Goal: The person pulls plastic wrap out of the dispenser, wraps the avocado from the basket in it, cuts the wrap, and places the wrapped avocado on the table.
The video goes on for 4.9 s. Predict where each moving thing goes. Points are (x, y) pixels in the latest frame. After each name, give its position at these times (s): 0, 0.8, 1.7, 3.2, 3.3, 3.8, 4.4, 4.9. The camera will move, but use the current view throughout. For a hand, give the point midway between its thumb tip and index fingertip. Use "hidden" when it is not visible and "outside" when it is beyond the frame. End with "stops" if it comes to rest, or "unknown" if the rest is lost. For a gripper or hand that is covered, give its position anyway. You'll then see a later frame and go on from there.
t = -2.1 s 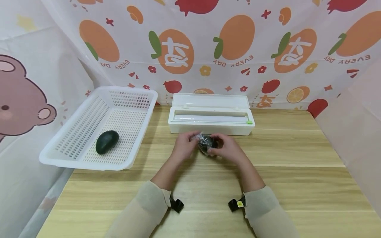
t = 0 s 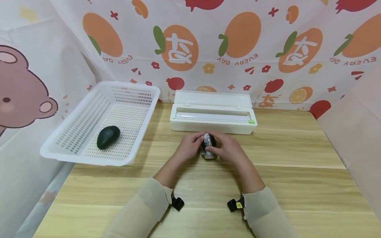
plastic-wrapped avocado: (208, 145) (210, 147) (210, 149) (215, 150) stops
left hand: (196, 134) (203, 137) (204, 142) (204, 143) (203, 142) (199, 139) (209, 149) (207, 147)
right hand: (197, 140) (200, 138) (202, 134) (206, 144) (204, 143) (202, 146) (202, 142) (200, 141)

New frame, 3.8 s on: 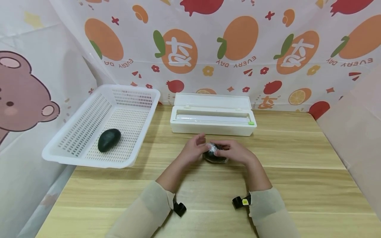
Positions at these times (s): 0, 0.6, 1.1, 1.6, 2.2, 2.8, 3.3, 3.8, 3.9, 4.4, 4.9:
left hand: (199, 140) (209, 150) (207, 148) (203, 143) (201, 144) (200, 145) (202, 150) (190, 140) (193, 143) (200, 137) (200, 136)

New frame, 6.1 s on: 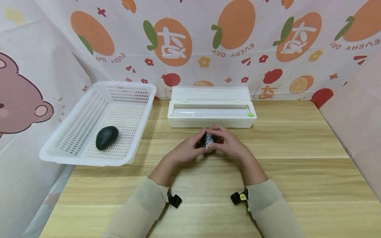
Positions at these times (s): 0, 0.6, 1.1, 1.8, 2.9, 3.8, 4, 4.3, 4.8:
plastic-wrapped avocado: (208, 141) (207, 144) (206, 145) (206, 144) (258, 115) stops
left hand: (198, 137) (198, 139) (196, 140) (192, 135) (193, 139) (192, 141) (193, 141) (193, 138) (185, 99)
right hand: (197, 139) (197, 137) (196, 143) (195, 144) (255, 107) (255, 110) (253, 110) (255, 109) (258, 103)

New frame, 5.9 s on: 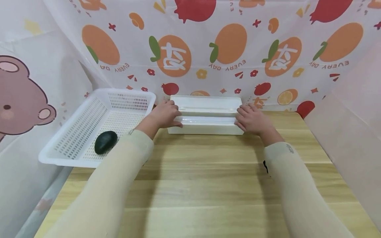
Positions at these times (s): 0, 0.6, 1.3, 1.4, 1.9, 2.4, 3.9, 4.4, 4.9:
clear plastic wrap sheet: hidden (207, 120) (206, 119) (206, 119) (205, 116) (205, 115) (207, 110) (207, 108) (208, 105)
left hand: (171, 123) (171, 121) (168, 116) (168, 115) (170, 111) (169, 108) (166, 101) (165, 97) (164, 91)
right hand: (227, 120) (223, 121) (223, 118) (223, 118) (222, 114) (222, 111) (229, 106) (231, 102) (233, 99)

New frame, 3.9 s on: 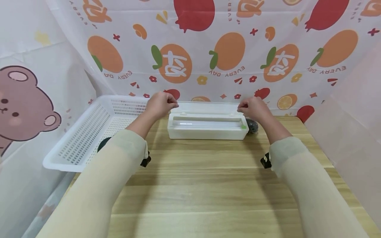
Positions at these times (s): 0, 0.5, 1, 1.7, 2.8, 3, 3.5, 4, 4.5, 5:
clear plastic wrap sheet: (208, 114) (208, 113) (208, 110) (209, 110) (209, 103) (208, 102) (209, 98) (209, 94) (210, 90) (211, 86)
left hand: (167, 106) (166, 102) (165, 97) (166, 91) (162, 80) (161, 77) (161, 70) (159, 59) (157, 49) (155, 42)
right hand: (229, 111) (231, 107) (233, 104) (236, 104) (234, 87) (235, 84) (238, 77) (241, 68) (245, 60) (251, 53)

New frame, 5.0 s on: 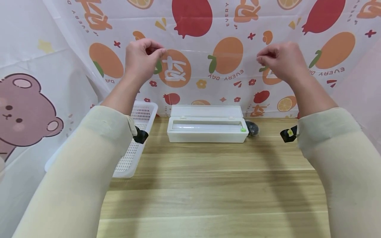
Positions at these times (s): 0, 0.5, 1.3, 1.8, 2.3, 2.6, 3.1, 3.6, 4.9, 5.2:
clear plastic wrap sheet: (210, 89) (210, 86) (209, 82) (209, 83) (207, 132) (206, 163) (205, 168) stops
left hand: (154, 48) (152, 40) (147, 30) (145, 32) (139, 127) (155, 183) (158, 203) (160, 203) (155, 208) (157, 204)
right hand: (248, 57) (250, 48) (254, 35) (257, 40) (252, 137) (238, 186) (229, 203) (229, 203) (229, 212) (229, 212)

